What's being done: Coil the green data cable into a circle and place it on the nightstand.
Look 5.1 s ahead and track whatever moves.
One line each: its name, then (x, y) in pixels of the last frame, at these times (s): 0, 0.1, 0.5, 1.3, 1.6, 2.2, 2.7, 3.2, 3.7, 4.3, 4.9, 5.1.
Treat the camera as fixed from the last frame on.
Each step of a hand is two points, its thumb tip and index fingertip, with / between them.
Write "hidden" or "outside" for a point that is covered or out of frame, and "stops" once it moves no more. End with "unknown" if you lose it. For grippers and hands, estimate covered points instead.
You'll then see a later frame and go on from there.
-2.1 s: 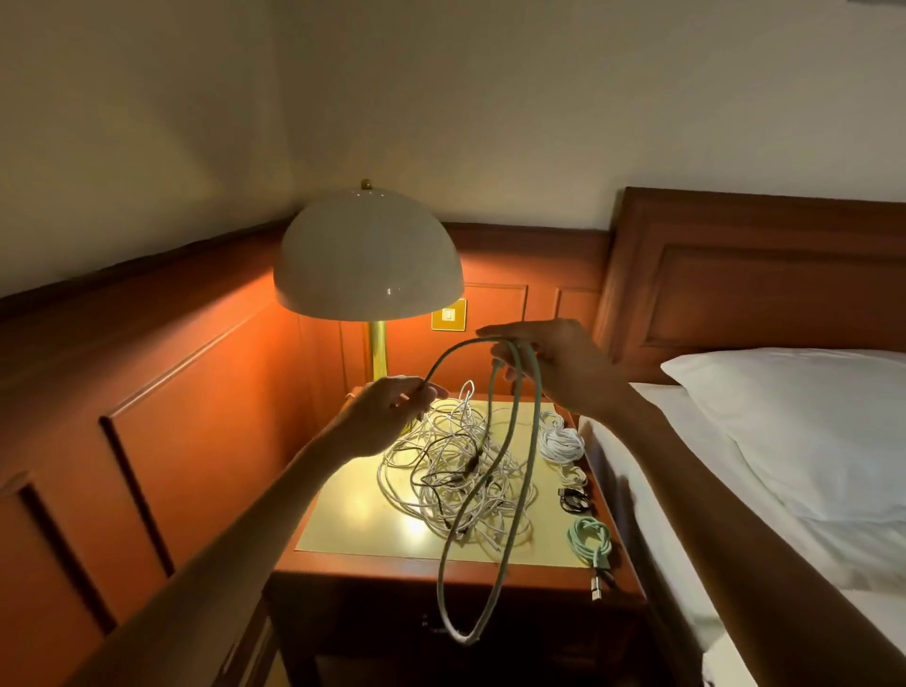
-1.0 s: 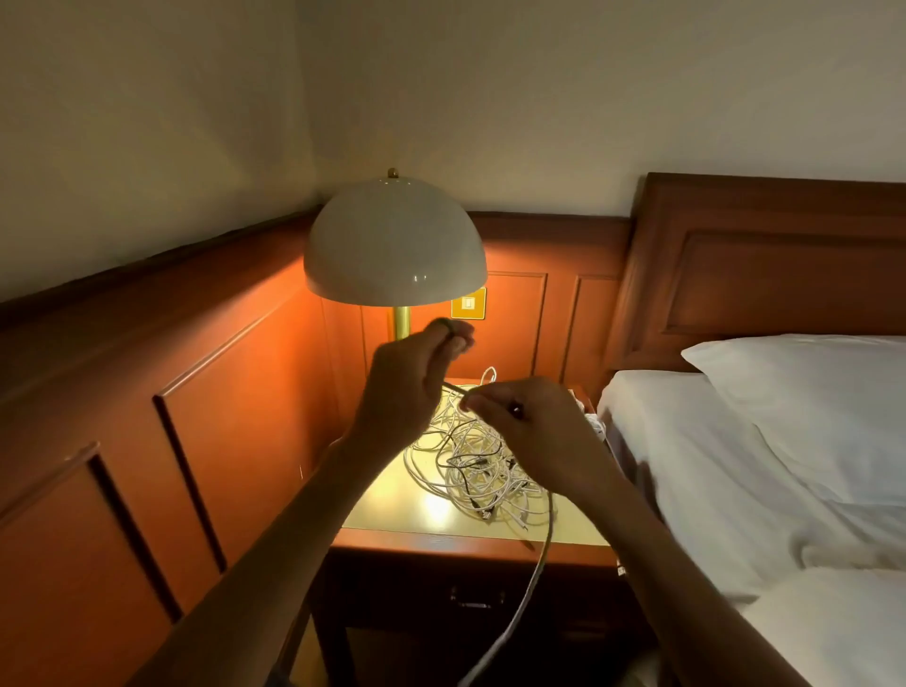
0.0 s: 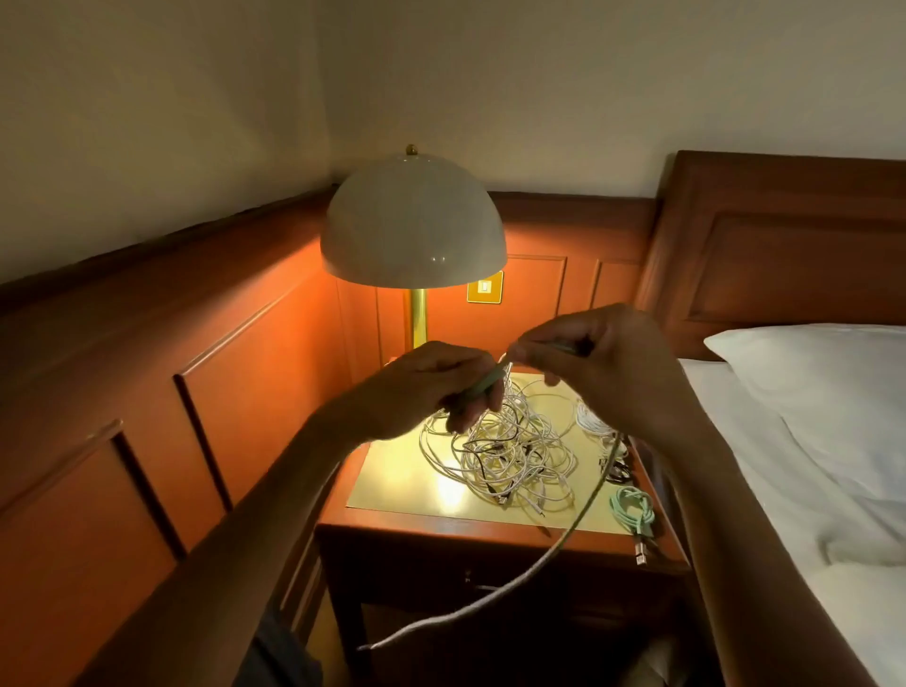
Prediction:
green data cable: (488, 380) (468, 348) (496, 301) (466, 335) (474, 368) (452, 355) (505, 414) (491, 431) (492, 444) (501, 450) (500, 430) (495, 428)
left hand: (488, 362)/(497, 402) (468, 332)/(503, 366) (511, 308)/(521, 308) (463, 314)/(475, 313) (480, 372)/(478, 393) (438, 324)/(450, 322) (484, 392)/(479, 417) (491, 391)/(487, 433) (482, 396)/(482, 421) (494, 388)/(494, 436) (498, 369)/(491, 413) (498, 369)/(489, 398)
right hand: (515, 345)/(510, 345) (516, 319)/(504, 327) (490, 367)/(508, 402) (469, 400)/(464, 422) (518, 374)/(513, 375) (468, 401)/(458, 399) (484, 417)/(491, 412) (498, 419)/(491, 405) (496, 408)/(495, 408) (516, 398)/(509, 395) (501, 415)/(497, 409) (499, 422)/(494, 419)

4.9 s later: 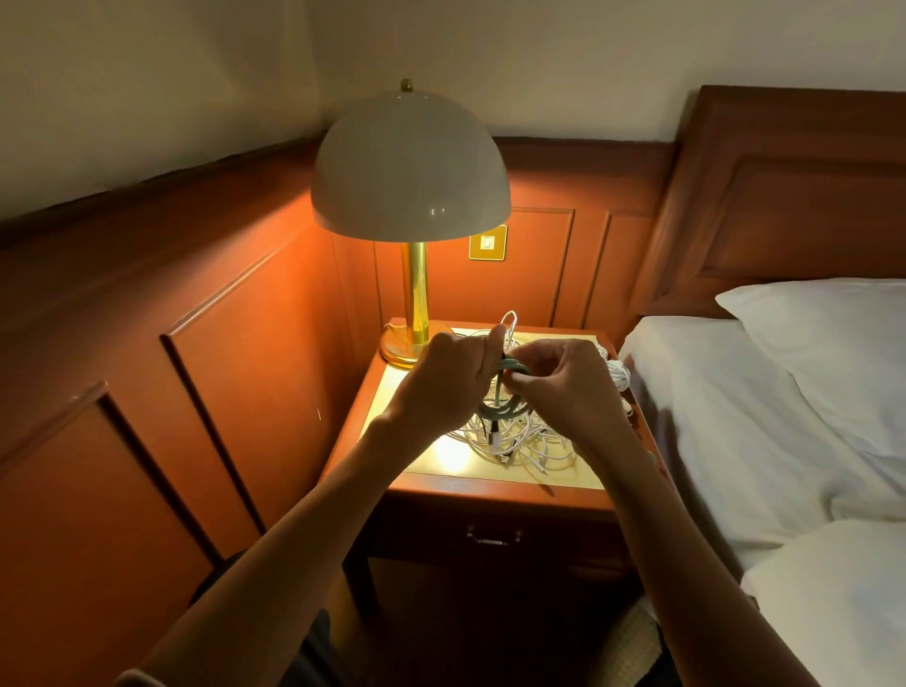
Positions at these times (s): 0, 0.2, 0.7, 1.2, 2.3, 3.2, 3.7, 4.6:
green data cable: (503, 390) (497, 387) (484, 397) (489, 385) (501, 373) (501, 390) (502, 377) (494, 366)
left hand: (500, 326)/(493, 372) (500, 325)/(491, 356) (486, 344)/(478, 378) (498, 332)/(494, 370) (492, 322)/(488, 370) (497, 359)/(484, 371) (493, 348)/(476, 362) (479, 328)/(492, 360)
right hand: (503, 374)/(499, 367) (501, 381)/(496, 378) (486, 388)/(479, 342) (515, 349)/(506, 332) (537, 365)/(535, 349) (516, 389)/(501, 372) (507, 382)/(498, 363) (500, 355)/(503, 340)

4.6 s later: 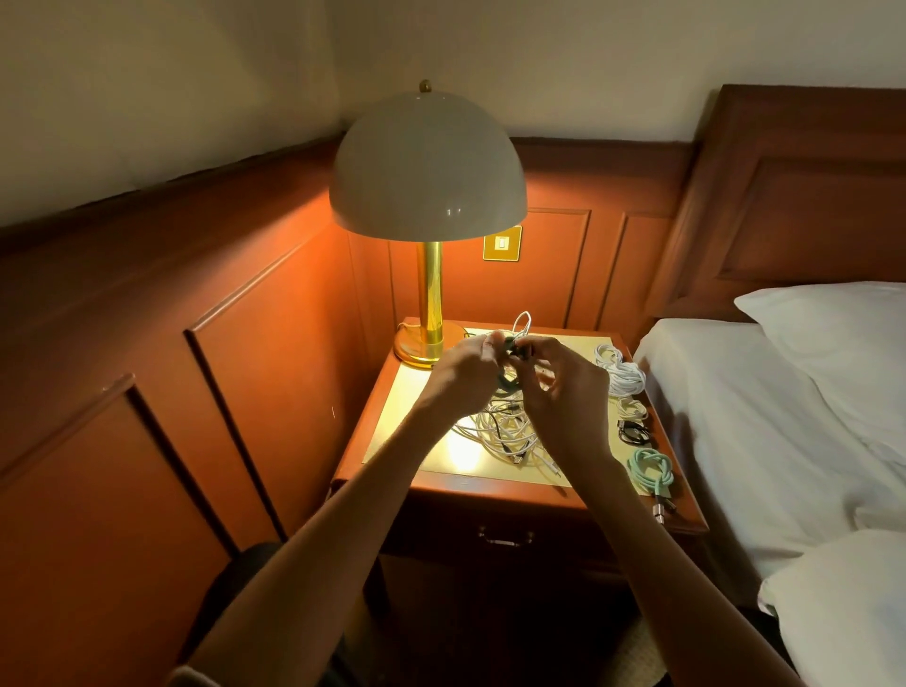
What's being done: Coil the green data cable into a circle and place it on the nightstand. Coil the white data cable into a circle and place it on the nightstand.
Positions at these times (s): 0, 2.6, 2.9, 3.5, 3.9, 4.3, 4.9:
green data cable: (510, 365) (523, 336) (522, 355) (543, 372) (570, 372) (630, 346) (582, 326)
right hand: (517, 354)/(520, 340) (514, 346)/(510, 371) (518, 362)/(508, 389) (548, 369)/(569, 368) (552, 394)/(573, 355) (614, 358)/(638, 333) (576, 340)/(589, 330)

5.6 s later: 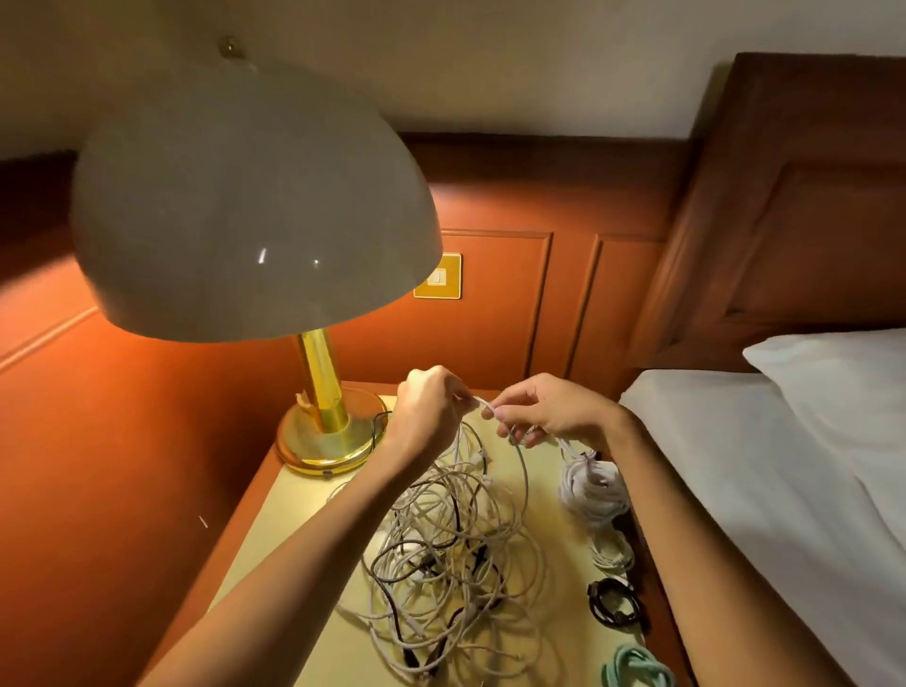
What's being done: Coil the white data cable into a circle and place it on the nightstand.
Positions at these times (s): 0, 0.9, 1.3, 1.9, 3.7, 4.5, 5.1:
white data cable: (488, 411) (472, 393) (485, 326) (478, 273) hidden outside outside
left hand: (478, 398)/(472, 396) (474, 538)/(423, 435) (415, 536)/(379, 449) (458, 405)/(474, 455) unknown
right hand: (495, 413)/(488, 422) (459, 359)/(438, 387) (502, 248)/(458, 291) (534, 112)/(470, 170) unknown

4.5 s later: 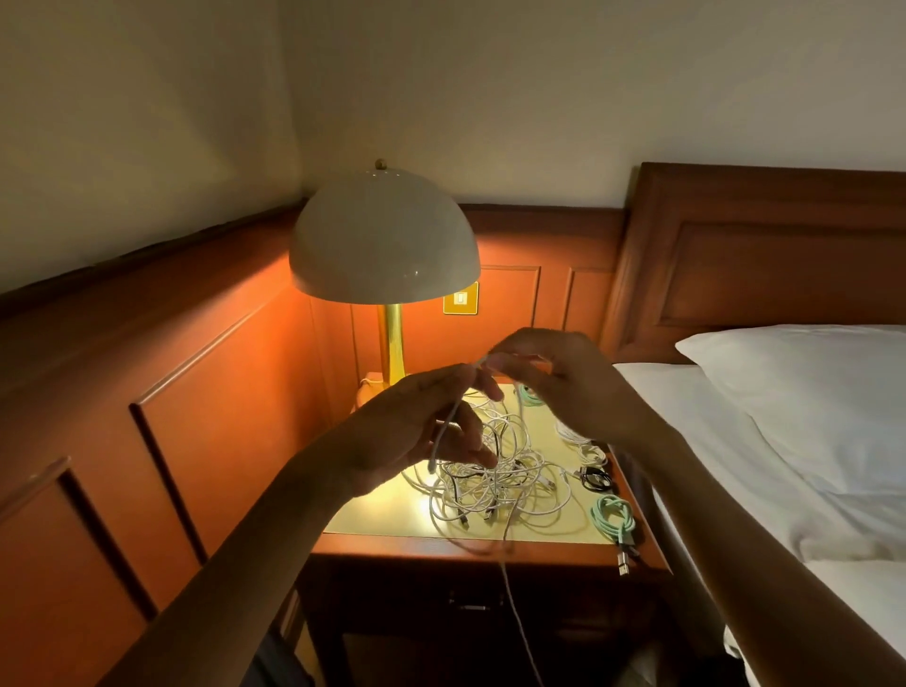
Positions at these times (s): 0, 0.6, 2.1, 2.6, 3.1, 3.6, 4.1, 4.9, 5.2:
white data cable: (474, 380) (501, 329) (463, 433) (424, 417) (392, 359) (441, 421) (421, 368) (457, 443) (458, 445)
left hand: (473, 375)/(497, 402) (463, 393)/(497, 422) (470, 423)/(469, 465) (423, 371)/(434, 374) (367, 332)/(407, 314) (449, 409)/(467, 431) (406, 347)/(431, 335) (464, 408)/(460, 451) (451, 388)/(456, 441)
right hand: (493, 357)/(479, 362) (530, 313)/(514, 319) (502, 393)/(502, 395) (448, 447)/(437, 447) (449, 408)/(428, 423) (475, 389)/(471, 387) (441, 400)/(431, 396) (469, 419)/(469, 408) (459, 410)/(451, 413)

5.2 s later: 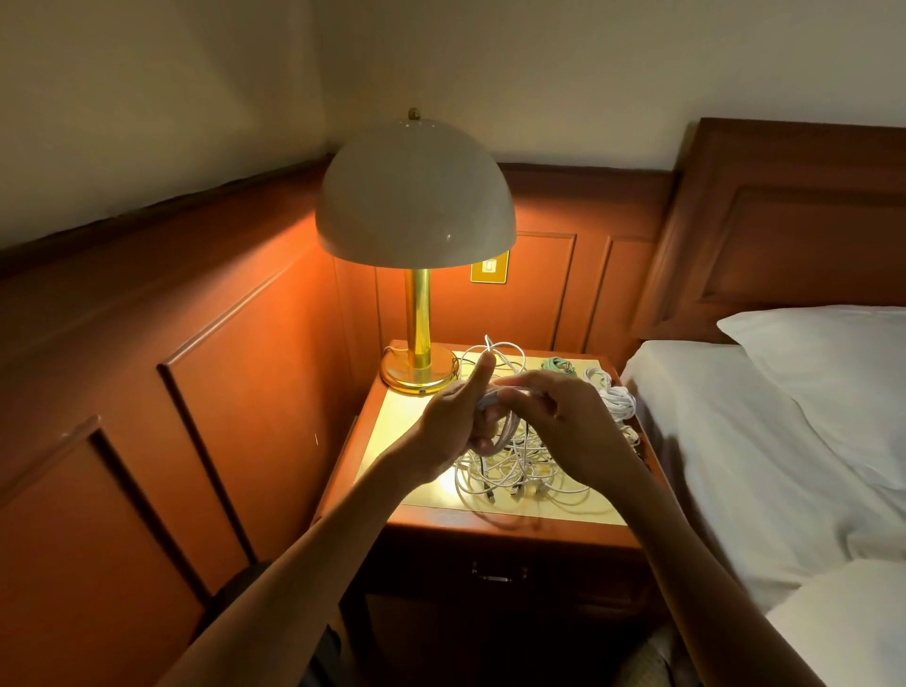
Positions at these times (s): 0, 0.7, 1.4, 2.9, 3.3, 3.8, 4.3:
white data cable: (497, 422) (501, 426) (529, 410) (510, 432) (513, 439) (518, 425) (525, 407)
left hand: (490, 361)/(494, 417) (505, 375)/(514, 437) (514, 366)/(521, 401) (512, 381)/(503, 425) (521, 386)/(512, 414) (522, 375)/(512, 414) (520, 354)/(521, 402)
right hand: (500, 386)/(489, 387) (497, 409)/(515, 409) (524, 384)/(530, 393) (505, 416)/(512, 385) (506, 424)/(515, 432) (508, 428)/(530, 364) (539, 384)/(544, 371)

